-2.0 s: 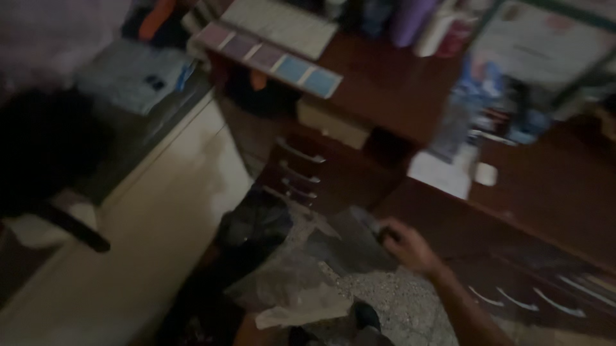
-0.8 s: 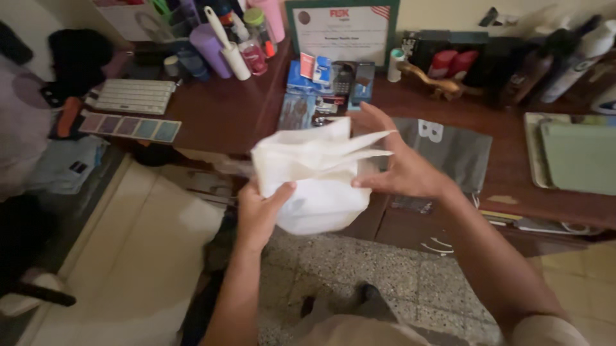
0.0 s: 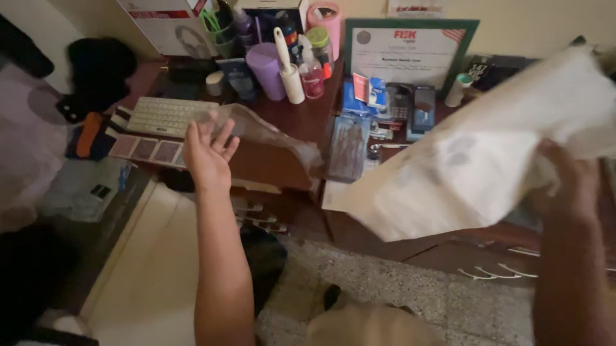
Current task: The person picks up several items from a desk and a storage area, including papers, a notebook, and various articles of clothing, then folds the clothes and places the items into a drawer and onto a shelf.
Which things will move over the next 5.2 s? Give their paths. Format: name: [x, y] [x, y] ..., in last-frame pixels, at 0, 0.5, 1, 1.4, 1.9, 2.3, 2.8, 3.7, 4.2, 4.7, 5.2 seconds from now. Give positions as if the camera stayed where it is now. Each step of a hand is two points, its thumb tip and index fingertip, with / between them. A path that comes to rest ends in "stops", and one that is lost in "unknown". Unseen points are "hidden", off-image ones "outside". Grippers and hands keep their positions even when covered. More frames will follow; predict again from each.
grey plastic bag: [458, 179] [458, 179] [458, 179] [458, 179] [458, 179] [458, 179] [458, 179] [508, 171] [500, 195] [448, 234] hidden
white folded bag: [476, 163] [500, 173] [525, 184] [548, 194] [600, 216] [551, 184] [527, 203] [603, 209] outside [579, 202] [521, 184]
left hand: [190, 124]/[204, 116] [196, 127]/[201, 128] [308, 153]/[312, 137] [424, 174]/[435, 167] [487, 188]/[493, 189] [469, 146]/[454, 141] [529, 243]/[531, 199] [594, 185]/[591, 178] [580, 182]/[600, 175] [470, 217]/[509, 224] [487, 192]/[467, 194]

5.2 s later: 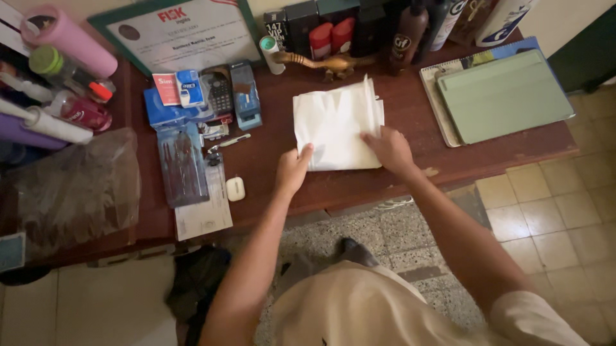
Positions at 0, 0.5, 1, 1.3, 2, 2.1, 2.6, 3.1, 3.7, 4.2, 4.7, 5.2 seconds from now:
grey plastic bag: hidden hidden hidden hidden [149, 298] [167, 294] [93, 317] hidden hidden hidden hidden hidden
white folded bag: [337, 128] [333, 126] [313, 167] [191, 253] [85, 343] [121, 334] outside outside outside outside outside outside
wooden drawer with metal handle: hidden hidden hidden [42, 295] [108, 270] [110, 276] [101, 308] outside outside outside outside outside
left hand: [312, 148]/[303, 153] [317, 139]/[302, 116] [312, 171]/[314, 146] [199, 262]/[205, 214] [118, 262]/[125, 263] [121, 269]/[127, 268] [127, 334]/[134, 329] outside outside outside/[35, 341] outside outside
right hand: [363, 139]/[373, 135] [358, 136]/[363, 114] [357, 147]/[360, 132] [285, 213]/[282, 187] [202, 315]/[199, 306] [221, 310]/[223, 302] [149, 312]/[152, 303] outside outside/[51, 336] [68, 345]/[78, 329] outside outside

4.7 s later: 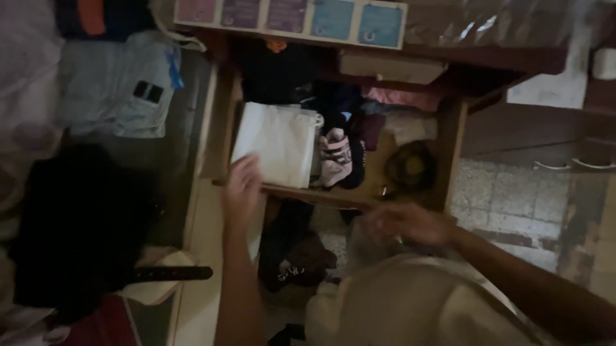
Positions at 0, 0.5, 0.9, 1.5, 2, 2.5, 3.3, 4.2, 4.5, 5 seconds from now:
white folded bag: [276, 144] [276, 144] [276, 144] [276, 101] [295, 98] [324, 63] hidden hidden hidden hidden
wooden drawer with metal handle: [342, 159] [344, 167] [352, 134] [337, 122] [347, 120] [357, 107] [323, 106] stops
red striped notebook: [96, 325] [96, 325] [96, 325] [96, 325] [96, 325] [96, 325] [96, 325] [96, 325] [96, 325] outside
left hand: [260, 175]/[253, 158] [258, 205]/[252, 204] [264, 165]/[259, 164] [275, 109]/[255, 84] [296, 113]/[283, 86] [304, 102]/[294, 84] [318, 97]/[296, 85] outside outside outside
right hand: [381, 226]/[368, 218] [398, 222]/[382, 230] [413, 191]/[392, 186] [394, 152]/[378, 152] [367, 151]/[352, 147] [344, 127]/[337, 124] [303, 82]/[284, 98] [130, 301]/[131, 291] outside/[134, 342] outside

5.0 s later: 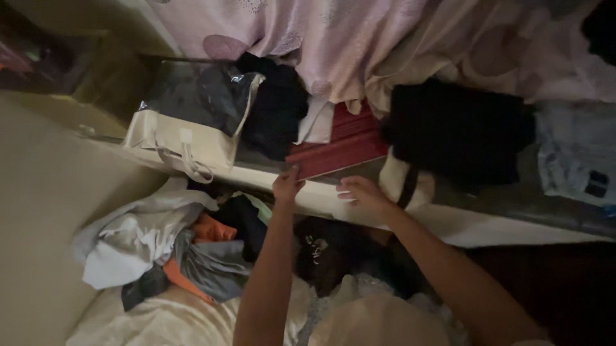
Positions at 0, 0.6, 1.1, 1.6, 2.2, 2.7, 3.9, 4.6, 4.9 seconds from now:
red striped notebook: [339, 144] [374, 197] [422, 231] [471, 250] [476, 235] [434, 216] [466, 222] [399, 237] [404, 236]
cream packet in clear plastic sleeve: hidden [373, 136] [373, 136] [373, 136] [373, 136] [373, 136] [373, 136] [373, 136] [364, 127]
left hand: [294, 165]/[297, 170] [340, 235]/[348, 228] [388, 244]/[392, 235] [434, 222]/[442, 224] [446, 213]/[468, 229] [444, 207]/[471, 220] [419, 204]/[418, 198] [344, 175]/[334, 154] [340, 149]/[343, 126]
right hand: [347, 183]/[343, 181] [394, 229]/[392, 214] [467, 286]/[466, 262] [524, 308]/[506, 296] [564, 276]/[519, 257] [497, 255]/[474, 246] [540, 245]/[513, 231] [430, 244]/[421, 227] [436, 248]/[431, 234]

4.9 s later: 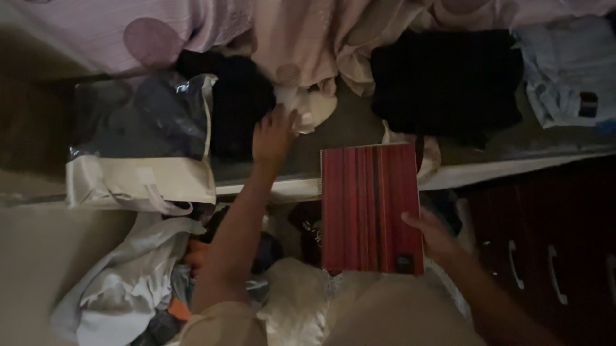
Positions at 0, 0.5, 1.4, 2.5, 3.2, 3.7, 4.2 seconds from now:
red striped notebook: [372, 209] [347, 195] [344, 163] [324, 152] stops
cream packet in clear plastic sleeve: [310, 108] [291, 106] [304, 166] [311, 224] [390, 226] [467, 202] [437, 306]
left hand: [293, 134]/[290, 110] [284, 128]/[286, 112] [317, 186]/[324, 173] [360, 255]/[364, 231] [299, 222]/[293, 209] [352, 215]/[344, 197] [365, 270]/[368, 251]
right hand: [403, 213]/[396, 200] [376, 198]/[373, 188] [351, 165]/[354, 157] [353, 200]/[350, 185] [460, 227]/[457, 206] [554, 223]/[559, 200] [506, 278]/[503, 253]

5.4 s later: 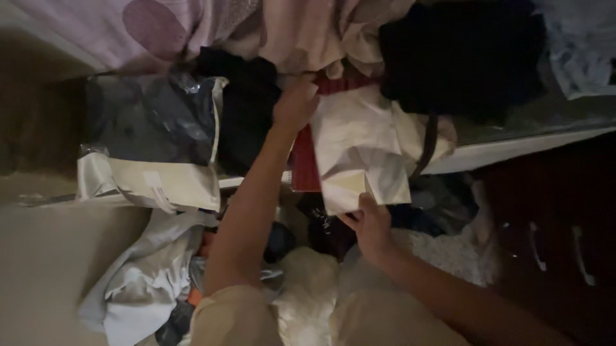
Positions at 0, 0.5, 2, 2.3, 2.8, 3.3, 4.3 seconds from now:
cream packet in clear plastic sleeve: [361, 149] [343, 142] hidden hidden hidden hidden hidden
white paper sheets: [292, 85] [285, 91] [313, 149] [319, 150] [321, 163] [325, 155] [310, 129]
folded black pants with belt: [462, 60] [462, 60] [462, 60] [462, 60] [462, 60] [462, 60] outside
crumpled cream bag: [428, 137] [428, 137] [428, 137] [428, 137] [428, 137] [418, 155] [437, 60]
left hand: [320, 105]/[311, 92] [287, 109]/[286, 113] [310, 182]/[284, 147] [303, 165]/[277, 139] [303, 168]/[275, 147] [351, 192]/[345, 163] [389, 66]/[394, 77]
right hand: [362, 196]/[353, 194] [330, 213]/[325, 218] [337, 147]/[349, 134] [352, 151]/[364, 132] [354, 156]/[363, 135] [387, 170]/[391, 153] [509, 39]/outside

